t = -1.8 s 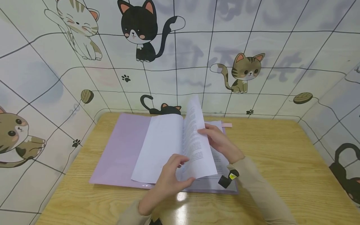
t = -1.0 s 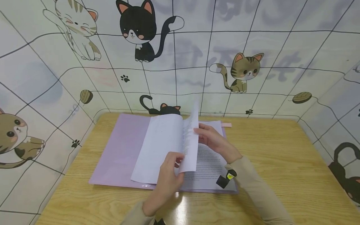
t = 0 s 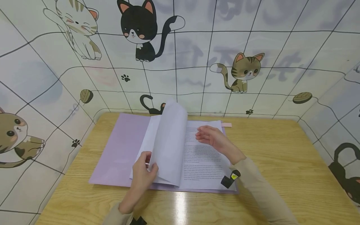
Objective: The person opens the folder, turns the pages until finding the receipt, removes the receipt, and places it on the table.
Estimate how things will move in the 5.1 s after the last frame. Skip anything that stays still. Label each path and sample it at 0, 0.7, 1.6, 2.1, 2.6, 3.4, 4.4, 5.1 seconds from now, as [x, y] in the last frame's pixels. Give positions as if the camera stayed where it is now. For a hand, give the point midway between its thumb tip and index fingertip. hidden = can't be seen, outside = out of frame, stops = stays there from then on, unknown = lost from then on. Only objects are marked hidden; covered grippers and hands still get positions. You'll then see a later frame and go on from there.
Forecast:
white page with small print: [170, 144] [162, 148] stops
left hand: [155, 160] [141, 166] [142, 167] [143, 169] stops
right hand: [201, 130] [208, 131] [218, 129] [224, 125] [226, 122] stops

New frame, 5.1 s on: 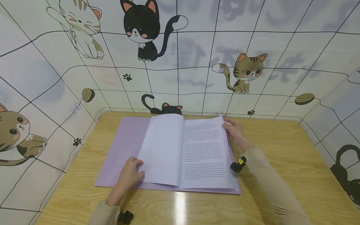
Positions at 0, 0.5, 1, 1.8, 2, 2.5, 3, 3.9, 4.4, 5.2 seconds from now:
white page with small print: [205, 153] [206, 152] [206, 150] [205, 148] [205, 148] [204, 147] [203, 146] [196, 144] [190, 142] [183, 143]
left hand: [145, 169] [145, 169] [145, 169] [144, 169] [145, 169] [145, 169] [145, 169] [171, 167] [179, 168] [178, 167]
right hand: [226, 122] [225, 124] [224, 128] [218, 131] [217, 132] [215, 134] [210, 135] [197, 133] [189, 133] [183, 136]

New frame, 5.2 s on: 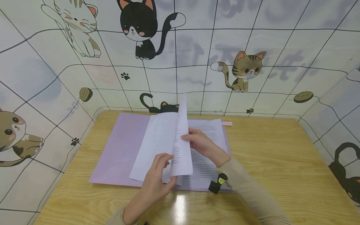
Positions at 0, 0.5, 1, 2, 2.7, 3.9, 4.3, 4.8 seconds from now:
white page with small print: [182, 142] [176, 143] [172, 145] [161, 146] [160, 148] stops
white page with small print: [204, 159] [204, 159] [204, 159] [204, 159] [204, 159] [204, 153] [203, 152] [204, 150]
left hand: [176, 167] [172, 166] [161, 164] [141, 164] [141, 170] stops
right hand: [182, 135] [177, 137] [176, 138] [198, 136] [214, 130] [223, 122] [223, 123] [222, 120]

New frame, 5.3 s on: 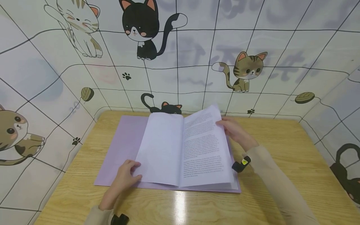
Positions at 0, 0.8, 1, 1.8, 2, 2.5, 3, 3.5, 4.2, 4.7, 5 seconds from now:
white page with small print: [205, 147] [202, 144] [200, 143] [191, 141] [188, 141] [179, 141] [171, 144] [167, 144] [166, 147] [163, 146] [161, 146]
left hand: [142, 172] [142, 172] [142, 172] [142, 172] [142, 172] [143, 171] [149, 164] [160, 169] [154, 171] [144, 167] [139, 165]
right hand: [217, 121] [206, 126] [202, 125] [190, 124] [187, 124] [180, 125] [172, 128] [166, 130] [162, 133] [167, 135] [174, 136]

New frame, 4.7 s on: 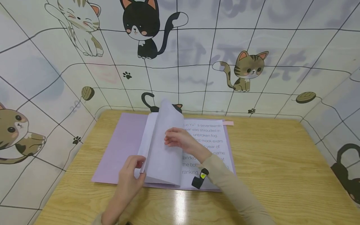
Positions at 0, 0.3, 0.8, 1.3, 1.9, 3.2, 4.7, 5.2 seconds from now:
left hand: [145, 166] [139, 164] [139, 165] [138, 169] [140, 172] stops
right hand: [167, 135] [175, 136] [190, 134] [204, 130] [217, 128] [226, 120] stops

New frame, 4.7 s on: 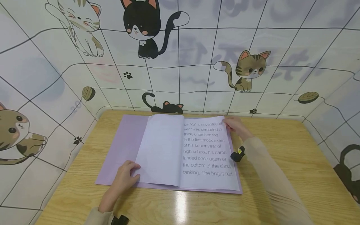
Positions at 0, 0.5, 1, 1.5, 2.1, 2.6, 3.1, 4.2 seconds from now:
white page with large print: [206, 153] [207, 151] [207, 150] [206, 148] [204, 146] [199, 143] [187, 141] [171, 143]
left hand: [141, 173] [141, 173] [141, 173] [141, 173] [141, 173] [141, 173] [141, 173] [163, 172]
right hand: [226, 122] [225, 122] [223, 128] [219, 131] [210, 135] [200, 133] [186, 132] [170, 135]

